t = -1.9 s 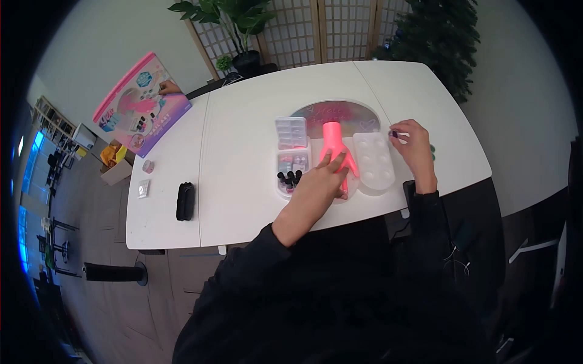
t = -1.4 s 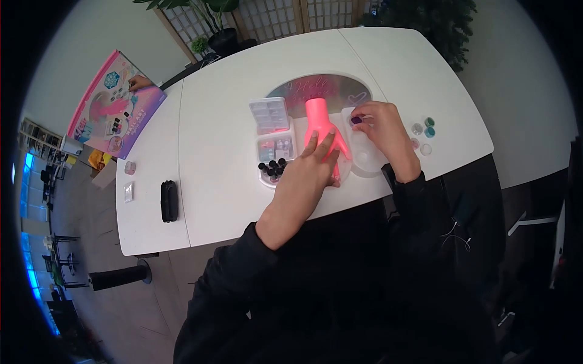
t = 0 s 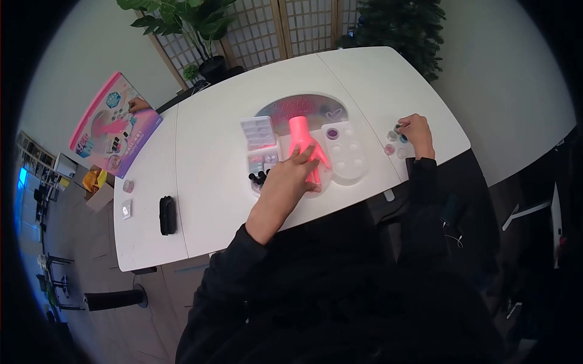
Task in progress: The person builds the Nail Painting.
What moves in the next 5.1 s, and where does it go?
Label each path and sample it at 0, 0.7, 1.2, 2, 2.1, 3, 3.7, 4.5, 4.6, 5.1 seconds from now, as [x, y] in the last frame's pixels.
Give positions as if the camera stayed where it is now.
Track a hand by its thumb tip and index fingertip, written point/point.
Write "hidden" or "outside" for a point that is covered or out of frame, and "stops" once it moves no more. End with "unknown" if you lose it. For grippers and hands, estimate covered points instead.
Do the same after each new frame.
green glitter pot: [399, 127] [349, 130] stops
silver glitter pot: [392, 136] [392, 136] [392, 136] [392, 136] [392, 136] [392, 136] [364, 140] [342, 148] [342, 149] [337, 151]
pink glitter pot: [389, 149] [389, 149] [389, 149] [389, 149] [389, 149] [375, 150] hidden hidden hidden hidden
right hand: [400, 126]/[398, 118] [349, 132]/[350, 124] [358, 134]/[350, 126] [371, 153]/[364, 136] [370, 154]/[363, 136] [377, 152]/[376, 142] [370, 145]/[369, 134] [337, 153]/[336, 143] stops

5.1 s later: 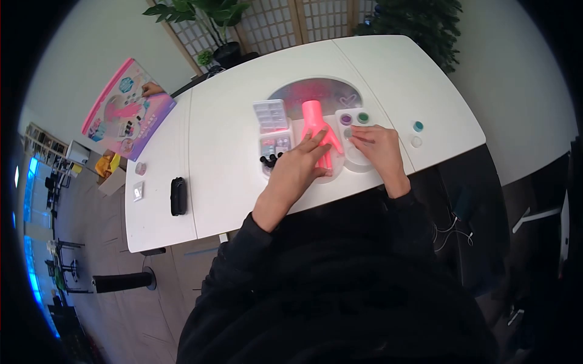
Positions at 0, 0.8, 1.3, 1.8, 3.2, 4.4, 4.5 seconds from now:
teal glitter pot: [417, 126] [417, 126] [417, 126] [410, 125] [367, 131] stops
pink glitter pot: hidden hidden hidden [391, 138] hidden [354, 150] [354, 151]
right hand: [351, 138]/[353, 128] [350, 137]/[351, 125] [365, 131]/[365, 123] [409, 127]/[411, 117] [381, 134]/[376, 121] [359, 153]/[357, 141] [378, 142]/[382, 130]

